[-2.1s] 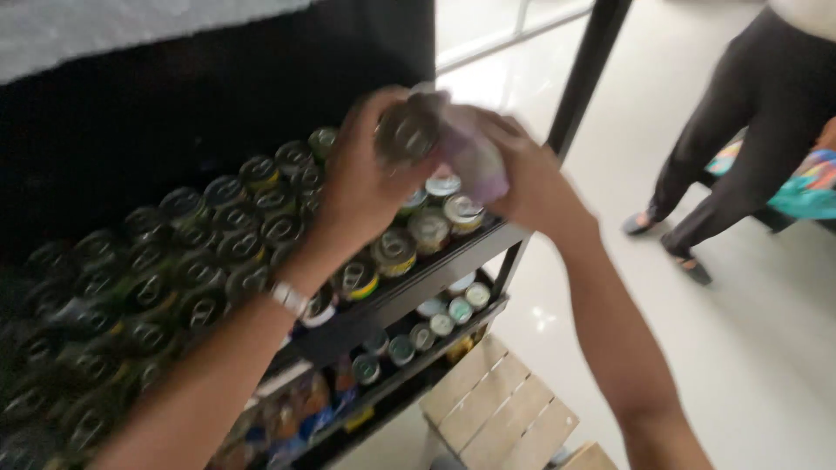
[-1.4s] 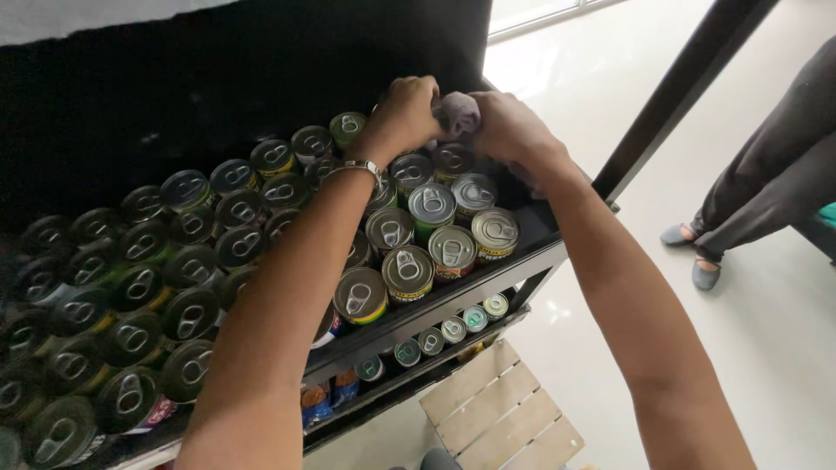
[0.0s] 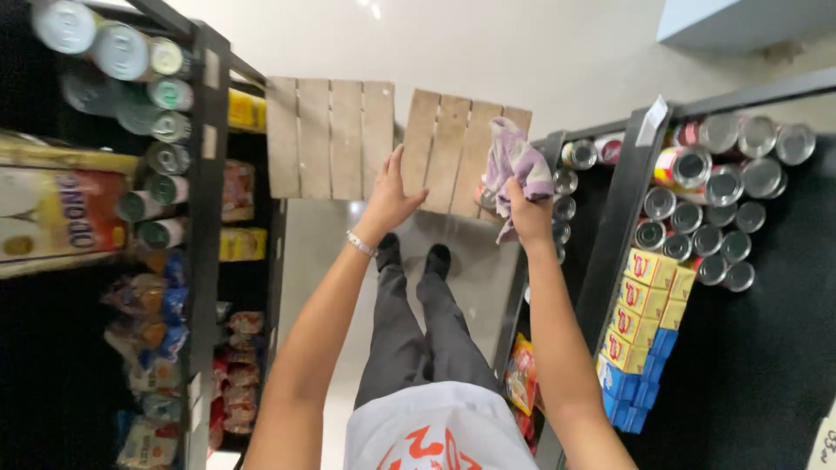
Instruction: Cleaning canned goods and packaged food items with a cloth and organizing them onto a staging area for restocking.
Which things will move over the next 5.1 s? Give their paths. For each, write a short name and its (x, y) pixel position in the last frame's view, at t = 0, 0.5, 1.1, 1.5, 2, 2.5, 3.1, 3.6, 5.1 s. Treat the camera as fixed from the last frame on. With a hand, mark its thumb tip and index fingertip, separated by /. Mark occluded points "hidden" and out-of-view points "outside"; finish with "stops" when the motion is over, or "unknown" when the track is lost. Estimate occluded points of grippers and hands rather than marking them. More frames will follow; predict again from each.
purple and white cloth: (515, 167) (551, 210) (541, 198) (532, 218) (390, 252) (222, 307) outside (238, 354) (387, 251)
red-label pull-tab can: (486, 197) (486, 197) (491, 224) (433, 160) (346, 184) (290, 278) (270, 269) (164, 266) (300, 208)
left hand: (426, 192)/(404, 139) (512, 203)/(507, 170) (526, 218)/(507, 192) (469, 175)/(429, 142) (253, 376)/(226, 301) outside outside outside (237, 336)/(227, 273)
right hand: (506, 178)/(517, 166) (548, 208)/(558, 212) (543, 200)/(534, 207) (533, 231)/(529, 243) (380, 286)/(375, 301) (249, 342)/(242, 321) outside (225, 401)/(253, 400) (373, 289)/(361, 259)

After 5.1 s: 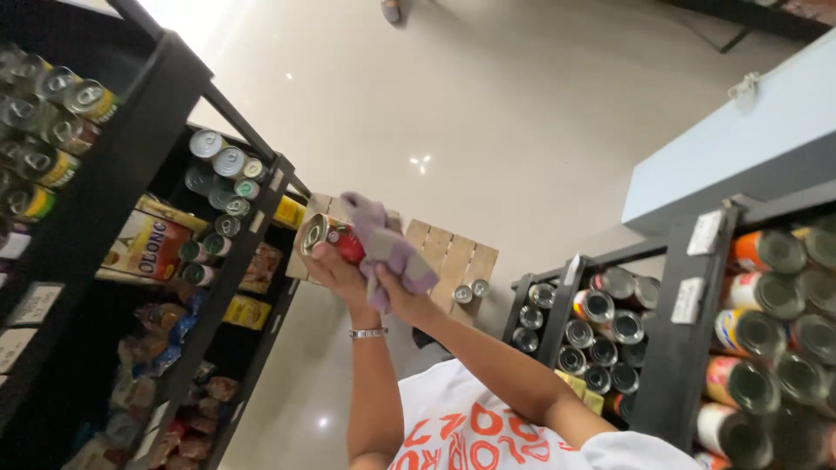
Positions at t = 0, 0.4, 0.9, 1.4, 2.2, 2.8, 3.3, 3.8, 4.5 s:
purple and white cloth: (387, 248) (350, 184) (392, 205) (384, 215) (419, 113) outside outside outside outside
red-label pull-tab can: (332, 242) (321, 208) (357, 208) (378, 242) (416, 135) outside outside (334, 3) outside
left hand: (317, 237)/(314, 220) (299, 199)/(289, 199) (359, 196)/(327, 210) (347, 253)/(339, 247) (431, 141)/(396, 151) outside outside outside/(320, 18) outside
right hand: (374, 264)/(371, 253) (355, 195)/(348, 188) (381, 215)/(385, 218) (397, 235)/(377, 236) (434, 108)/(437, 125) (408, 1)/(424, 22) outside outside outside

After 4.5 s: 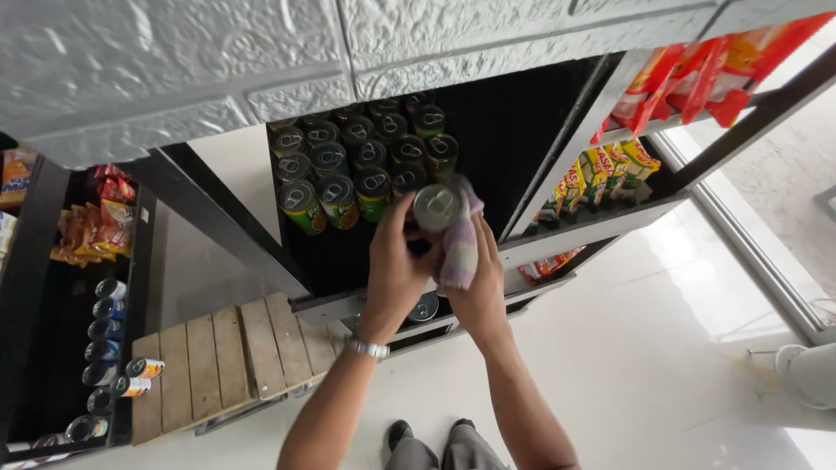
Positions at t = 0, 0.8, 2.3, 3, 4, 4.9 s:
purple and white cloth: (461, 238) (475, 212) (226, 411) (139, 465) (130, 383) outside
red-label pull-tab can: (435, 210) (461, 169) hidden hidden hidden hidden
yellow and white label can: (132, 386) (132, 386) (132, 386) (132, 386) (60, 418) outside
left hand: (445, 240)/(420, 189) (453, 177)/(463, 157) outside/(128, 457) outside (115, 415)/(72, 397) outside
right hand: (438, 264)/(468, 208) (462, 214)/(466, 212) (221, 416)/(232, 405) outside/(152, 462) (122, 394)/(128, 397) outside

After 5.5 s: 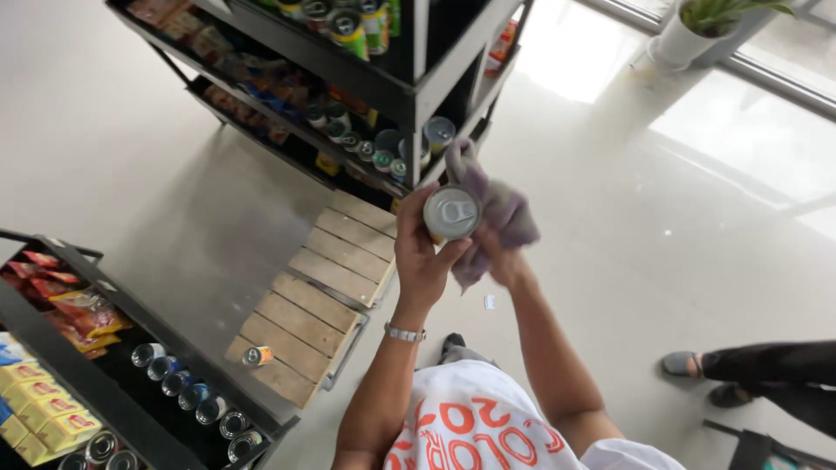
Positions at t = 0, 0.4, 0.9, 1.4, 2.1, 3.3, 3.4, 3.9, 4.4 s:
purple and white cloth: (491, 215) (560, 199) (639, 168) (654, 142) (550, 98) (459, 14) (460, 39) (446, 49) (444, 49)
yellow and white label can: (451, 215) (559, 164) (671, 109) (631, 102) (518, 45) outside outside outside outside
left hand: (473, 241)/(432, 184) (558, 194)/(529, 154) (663, 152)/(629, 116) (595, 94)/(624, 123) (495, 57)/(499, 56) outside outside (386, 14)/outside (398, 15)/outside
right hand: (475, 230)/(469, 218) (535, 220)/(539, 176) (611, 170)/(614, 140) (617, 137)/(630, 129) (546, 93)/(525, 94) (438, 25)/(453, 9) (436, 44)/(446, 29) (432, 57)/(434, 51) (433, 55)/(432, 57)

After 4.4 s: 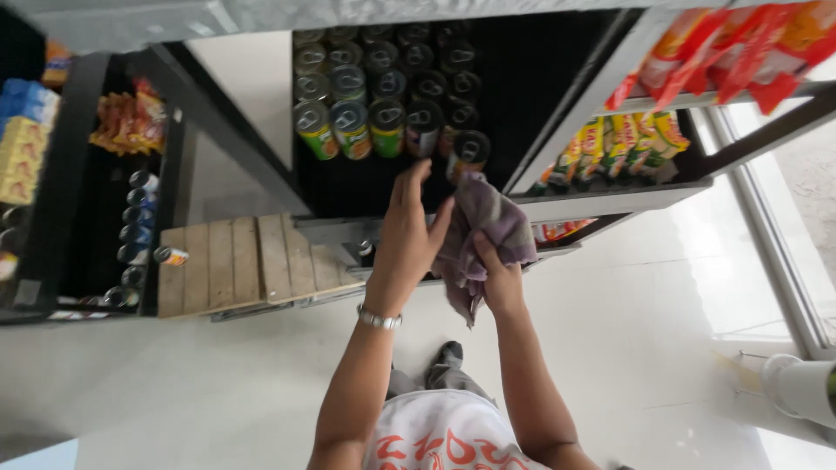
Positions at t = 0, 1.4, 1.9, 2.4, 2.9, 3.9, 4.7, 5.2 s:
purple and white cloth: (483, 235) (232, 335) (234, 355) (254, 371) (249, 381) outside outside outside
yellow and white label can: (170, 256) (170, 256) (170, 256) (115, 302) (12, 362) outside outside outside
left hand: (447, 200)/(425, 160) (154, 382)/(107, 360) (191, 378)/(173, 342) (213, 345)/(220, 328) (197, 366)/(201, 328) outside outside outside
right hand: (467, 237)/(474, 230) (232, 333)/(241, 337) (226, 351)/(242, 351) (250, 371)/(263, 373) (240, 371)/(254, 370) outside outside outside

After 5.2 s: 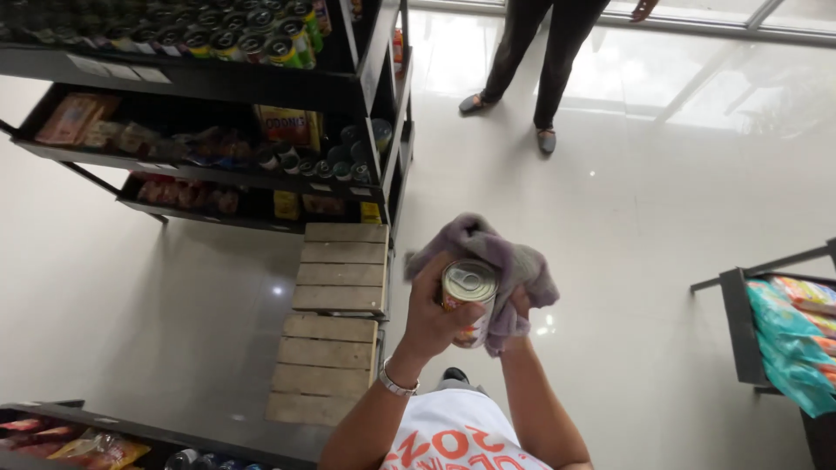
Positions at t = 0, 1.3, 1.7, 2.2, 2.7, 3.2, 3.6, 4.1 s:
purple and white cloth: (503, 268) (573, 217) (526, 197) (394, 135) (348, 48) (347, 98) (358, 161) (364, 237)
yellow and white label can: (466, 296) (587, 176) (496, 191) (364, 141) (285, 81) (283, 97) (232, 87) (232, 87)
wide gold-label can: (379, 133) (379, 133) (379, 133) hidden hidden hidden hidden (331, 159)
left hand: (484, 309)/(471, 266) (591, 185)/(553, 162) (465, 188)/(468, 187) (386, 145)/(340, 123) (303, 80)/(259, 73) (296, 94)/(250, 99) (384, 174)/(301, 137) (337, 228)/(340, 221)
right hand: (462, 309)/(449, 264) (568, 242)/(569, 196) (527, 206)/(522, 209) (386, 162)/(383, 129) (344, 58)/(332, 41) (348, 106)/(334, 75) (364, 138)/(351, 167) (339, 185)/(331, 163)

